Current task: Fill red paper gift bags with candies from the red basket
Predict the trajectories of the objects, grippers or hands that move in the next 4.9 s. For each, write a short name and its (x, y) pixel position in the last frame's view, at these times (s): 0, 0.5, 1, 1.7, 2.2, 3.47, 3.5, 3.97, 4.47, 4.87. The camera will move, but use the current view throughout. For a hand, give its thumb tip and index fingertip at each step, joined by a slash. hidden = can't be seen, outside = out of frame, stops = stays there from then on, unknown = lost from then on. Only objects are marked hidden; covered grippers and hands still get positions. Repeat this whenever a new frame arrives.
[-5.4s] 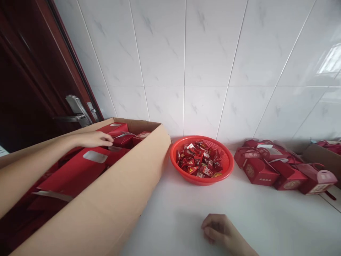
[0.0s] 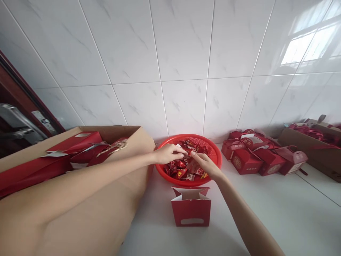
handful of red wrapped candies: (192, 154) (195, 153) (197, 154) (198, 156) (196, 155) (194, 155) (194, 155) (198, 157) (202, 158) (202, 159)
left hand: (183, 155)/(188, 154) (174, 161)/(183, 159) (175, 167)/(183, 168) (191, 158)/(194, 161) (190, 158)/(193, 152) (193, 162)/(193, 154) (193, 162)/(193, 154) (191, 153)/(189, 149) (170, 159)/(176, 161) (173, 158)/(175, 161)
right hand: (189, 152)/(186, 161) (194, 155)/(197, 148) (196, 151)/(198, 152) (198, 147)/(196, 149) (193, 156)/(193, 150) (193, 154)/(196, 156) (194, 153)/(197, 156) (198, 149)/(198, 150) stops

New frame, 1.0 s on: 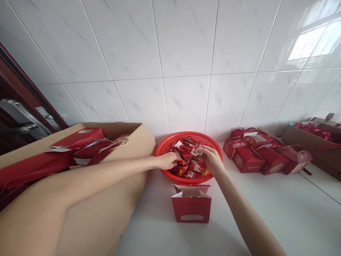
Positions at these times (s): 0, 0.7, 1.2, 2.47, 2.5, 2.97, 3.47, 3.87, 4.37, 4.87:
handful of red wrapped candies: (198, 151) (199, 154) (196, 152) (195, 152) (195, 152) (199, 154) (203, 156) (203, 157) (200, 158) (198, 158)
red and yellow snack packet: hidden hidden hidden hidden hidden hidden hidden hidden (187, 153) (186, 160)
left hand: (176, 165)/(184, 166) (191, 156)/(195, 159) (191, 156)/(193, 150) (194, 159)/(193, 151) (194, 159)/(193, 151) (192, 150)/(190, 147) (171, 156)/(177, 158) (174, 155)/(176, 158) (183, 155)/(181, 151) (191, 149)/(191, 151)

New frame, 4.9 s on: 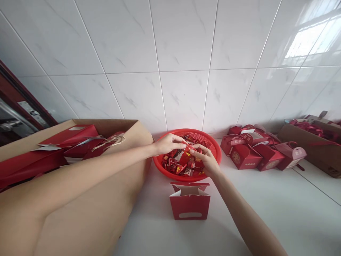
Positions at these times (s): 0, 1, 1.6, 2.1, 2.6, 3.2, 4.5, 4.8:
red paper gift bag with window: (190, 203) (190, 203) (191, 205) (195, 205) (196, 205) (196, 206) (195, 200) (195, 200)
handful of red wrapped candies: (197, 156) (200, 158) (198, 176) (203, 177) (202, 177) hidden hidden hidden
red and yellow snack packet: (184, 158) (172, 156) (151, 188) (160, 187) (161, 184) (163, 183) (171, 176) (181, 170)
left hand: (189, 147)/(189, 149) (179, 145)/(183, 152) (180, 185)/(176, 195) (184, 198)/(191, 188) (186, 198)/(192, 188) (185, 195)/(185, 188) (200, 170)/(192, 168) (201, 144)/(196, 154)
right hand: (190, 150)/(192, 151) (197, 142)/(194, 149) (195, 159)/(195, 171) (202, 170)/(204, 179) (194, 173)/(199, 184) (184, 179)/(189, 191) (194, 162)/(197, 171) (191, 164)/(200, 163)

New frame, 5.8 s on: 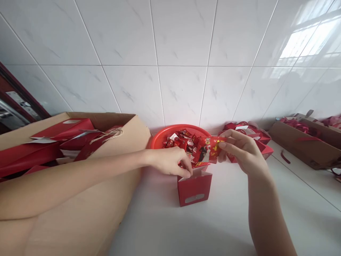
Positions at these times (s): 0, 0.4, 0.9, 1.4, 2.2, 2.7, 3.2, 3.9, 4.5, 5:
red and yellow snack packet: (207, 150) (195, 157) (196, 166) (193, 174) hidden hidden hidden (195, 202) (197, 198) (198, 201)
right hand: (219, 143)/(220, 143) (204, 151)/(205, 151) (200, 160)/(202, 162) (198, 174)/(198, 175) (196, 185)/(189, 186) (171, 158)/(175, 159) (187, 172)/(179, 167) (211, 184)/(205, 156) (206, 170)/(205, 171) (213, 166)/(209, 166)

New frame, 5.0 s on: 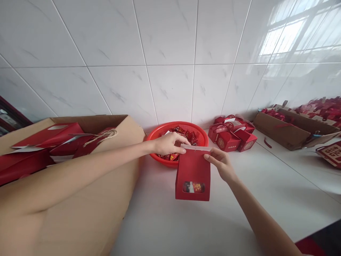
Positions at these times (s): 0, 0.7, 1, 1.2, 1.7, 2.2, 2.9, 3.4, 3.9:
red paper gift bag with window: (193, 174) (194, 157) (189, 157) (191, 157) (194, 159) (191, 161) (192, 162) (190, 163) (188, 165)
red and yellow snack packet: (194, 187) (197, 168) (190, 168) (193, 167) (196, 169) (193, 172) (194, 172) (192, 172) (190, 175)
left hand: (186, 152)/(191, 151) (185, 134)/(188, 133) (184, 132)/(186, 135) (181, 134)/(186, 137) (187, 138)/(183, 147) (187, 141)/(184, 146) (187, 144)/(184, 151) (185, 144)/(178, 150) (185, 145)/(178, 151)
right hand: (205, 154)/(202, 155) (204, 128)/(198, 130) (200, 134)/(197, 135) (199, 135)/(198, 134) (198, 136)/(197, 136) (195, 140)/(195, 145) (196, 141)/(196, 145) (196, 141)/(195, 145) (193, 146)/(193, 147)

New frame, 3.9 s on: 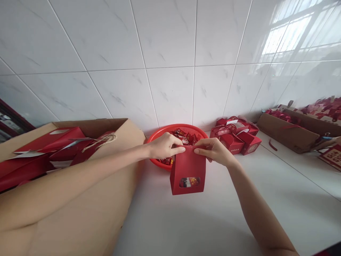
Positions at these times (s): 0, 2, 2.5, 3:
red paper gift bag with window: (189, 171) (290, 159) (269, 141) (266, 137)
red and yellow snack packet: (190, 182) (281, 166) hidden hidden
left hand: (185, 150)/(178, 156) (171, 168)/(166, 170) stops
right hand: (194, 150)/(193, 151) (301, 144)/(306, 148) (276, 136)/(274, 135) (265, 134)/(271, 129)

